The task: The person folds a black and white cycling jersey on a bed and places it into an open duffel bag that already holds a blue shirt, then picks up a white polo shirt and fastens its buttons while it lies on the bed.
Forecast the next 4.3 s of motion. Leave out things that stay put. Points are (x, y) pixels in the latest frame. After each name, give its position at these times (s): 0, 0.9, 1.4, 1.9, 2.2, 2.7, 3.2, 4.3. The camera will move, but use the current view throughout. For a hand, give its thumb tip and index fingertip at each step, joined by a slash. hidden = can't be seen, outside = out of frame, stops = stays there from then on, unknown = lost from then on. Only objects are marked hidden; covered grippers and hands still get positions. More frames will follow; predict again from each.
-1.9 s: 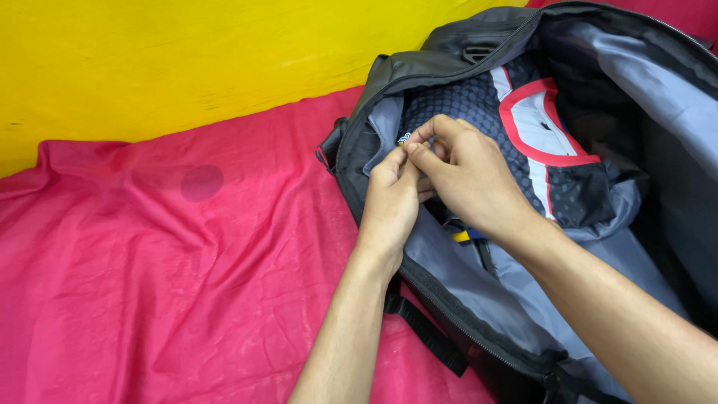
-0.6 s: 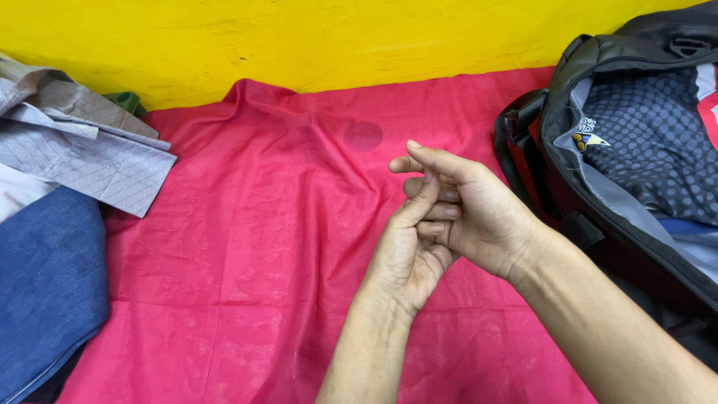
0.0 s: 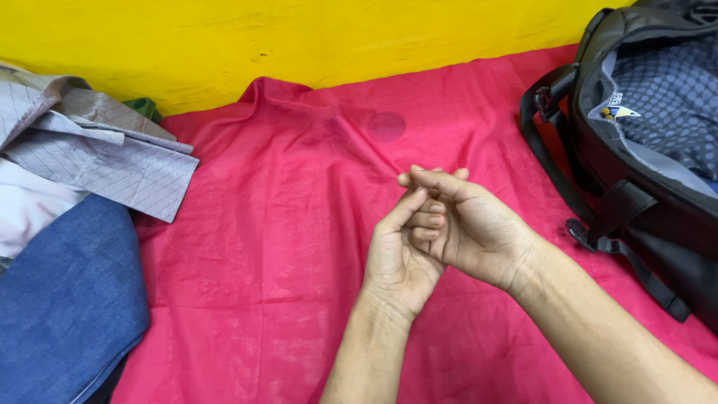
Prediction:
white polo shirt with blue trim: (30, 205) (30, 205) (30, 205) (30, 205) (30, 205) (30, 205) (30, 205) (10, 211)
left hand: (414, 188)/(432, 179) (334, 219)/(350, 244) (341, 209)/(364, 242) (316, 212)/(338, 222) (235, 222)/(249, 219) (128, 240)/(106, 227) (92, 231)/(25, 228) outside
right hand: (420, 168)/(402, 182) (381, 225)/(352, 229) (396, 210)/(389, 243) (344, 215)/(331, 222) (328, 226)/(326, 227) (278, 223)/(272, 223) (281, 221)/(275, 220) (278, 217)/(269, 217)

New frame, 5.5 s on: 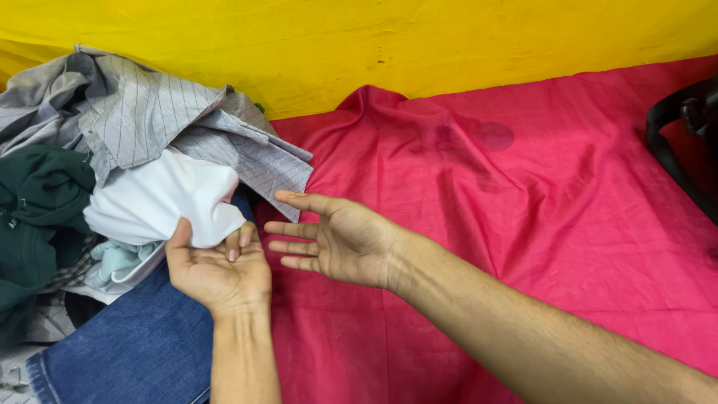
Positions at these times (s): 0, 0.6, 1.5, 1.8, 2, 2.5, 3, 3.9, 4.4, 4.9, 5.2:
white polo shirt with blue trim: (166, 199) (185, 217) (302, 219) (353, 213) (387, 205) (513, 232) (400, 268) (414, 207) (611, 230) (574, 231) (611, 227)
mint green shirt: (117, 258) (117, 258) (117, 258) (117, 258) (128, 275) (193, 216) (202, 210) (143, 202) (151, 197) (162, 210) (162, 210)
left hand: (176, 226)/(198, 207) (181, 264)/(228, 226) (112, 284)/(161, 209) (93, 307)/(138, 213) (96, 311)/(136, 219) (129, 266)/(167, 209) (179, 221)/(190, 218) (189, 227)/(109, 231) (181, 226)/(117, 243) (373, 224)/(331, 209) (447, 221)/(445, 184)
right hand: (290, 196)/(273, 198) (268, 226)/(261, 239) (521, 183)/(514, 208) (586, 142)/(592, 163) (607, 131)/(604, 146) outside (447, 250)/(462, 197) (487, 179)/(455, 160) (577, 176)/(527, 157) (605, 168)/(551, 150) (628, 162)/(574, 144)

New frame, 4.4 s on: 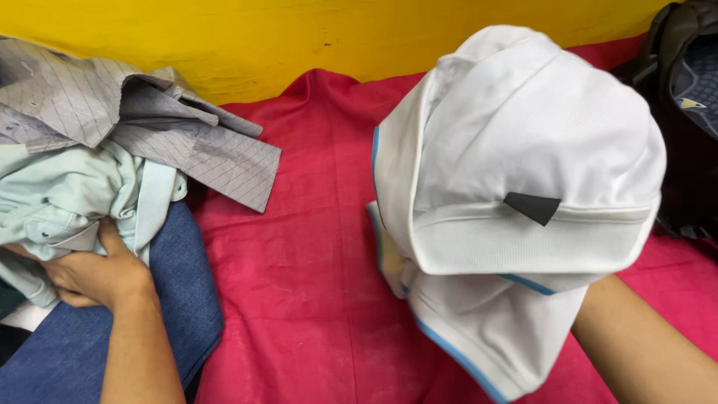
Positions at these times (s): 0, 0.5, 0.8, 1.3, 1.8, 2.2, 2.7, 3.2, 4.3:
white polo shirt with blue trim: (516, 202) (482, 207) (504, 203) (502, 202) (459, 204) (437, 191) (471, 218) (457, 215) (474, 270)
mint green shirt: (79, 196) (93, 209) stops
left hand: (119, 225)/(43, 249) (319, 210)/(278, 198) (379, 203)/(384, 168) (415, 197)/(412, 188) (278, 210)/(283, 192) (212, 188)/(250, 170) (284, 228)/(278, 199) (379, 268)/(347, 228) (398, 224)/(391, 231)
right hand: (493, 156)/(452, 140) (515, 148)/(471, 133) (534, 142)/(491, 127) (553, 127)/(515, 111) (569, 119)/(540, 125) (606, 78)/(587, 86) (658, 98)/(615, 111) (528, 214)/(516, 191) (468, 203)/(448, 205)

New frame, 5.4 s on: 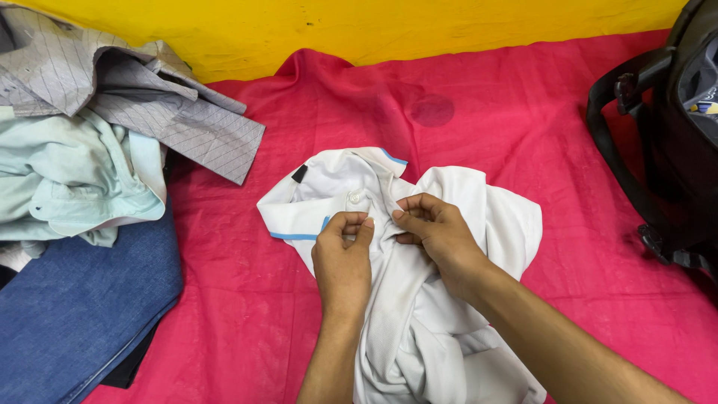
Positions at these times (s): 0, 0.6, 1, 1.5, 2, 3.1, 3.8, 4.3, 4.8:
white polo shirt with blue trim: (415, 278) (418, 281) (425, 282) stops
left hand: (370, 221)/(368, 221) (373, 207)/(371, 206) (393, 220)/(393, 226) (394, 219)/(391, 223) (396, 220)/(393, 222) (403, 220)/(396, 217) stops
right hand: (392, 210)/(390, 211) (407, 200)/(402, 197) (405, 204)/(405, 226) (409, 215)/(409, 220) (411, 224)/(411, 226) (407, 224)/(406, 225) (408, 223)/(410, 223) (426, 209)/(414, 220) (411, 226)/(415, 227)

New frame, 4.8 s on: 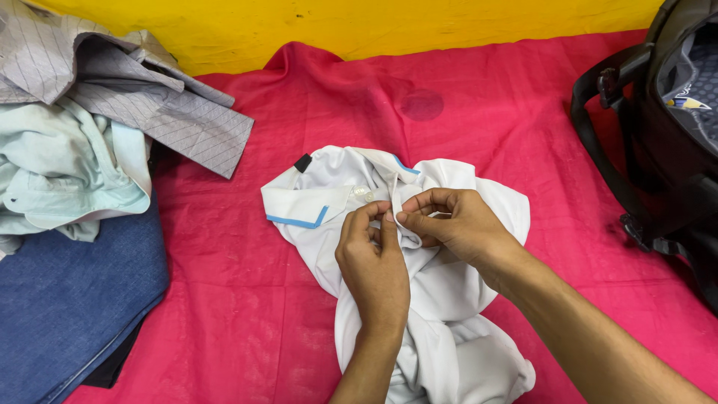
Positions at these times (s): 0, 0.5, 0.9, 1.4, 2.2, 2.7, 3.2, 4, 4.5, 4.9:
left hand: (390, 212)/(389, 209) (396, 212)/(387, 219) (385, 212)/(379, 220) (385, 214)/(367, 210) (390, 205)/(388, 199) (373, 208)/(368, 201) (365, 182)/(362, 191) (346, 181)/(344, 184) (324, 154)/(326, 158) (325, 159)/(330, 159)
right hand: (402, 218)/(405, 220) (395, 223)/(406, 224) (391, 227)/(404, 229) (398, 217)/(400, 219) (389, 183)/(392, 207) (394, 192)/(391, 213) (393, 173)/(396, 177) (405, 171)/(396, 166) (403, 166)/(385, 134) (378, 180)/(376, 157)

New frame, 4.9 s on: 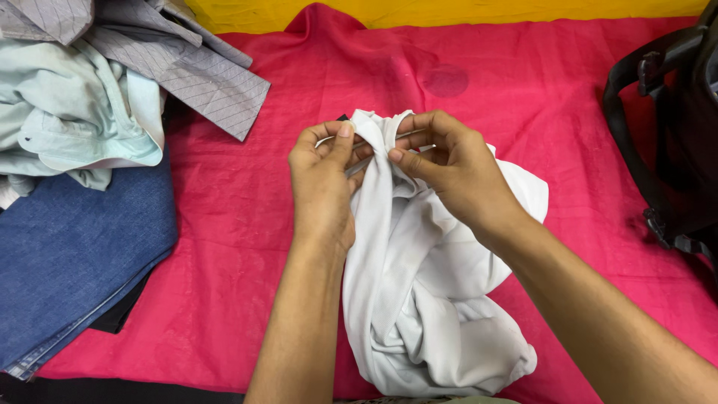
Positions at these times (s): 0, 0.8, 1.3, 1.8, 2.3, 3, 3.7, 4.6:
left hand: (344, 125)/(349, 126) (392, 162)/(392, 150) (397, 168)/(394, 148) (394, 162)/(383, 161) (372, 152)/(358, 157) (401, 176)/(401, 158) (389, 162)/(389, 148) (394, 167)/(397, 155)
right hand: (397, 151)/(396, 127) (408, 149)/(408, 150) (400, 154)/(401, 155) (403, 154)/(397, 159) (440, 120)/(451, 116) (414, 135)/(433, 102) (402, 160)/(424, 122) (416, 159)/(429, 126)

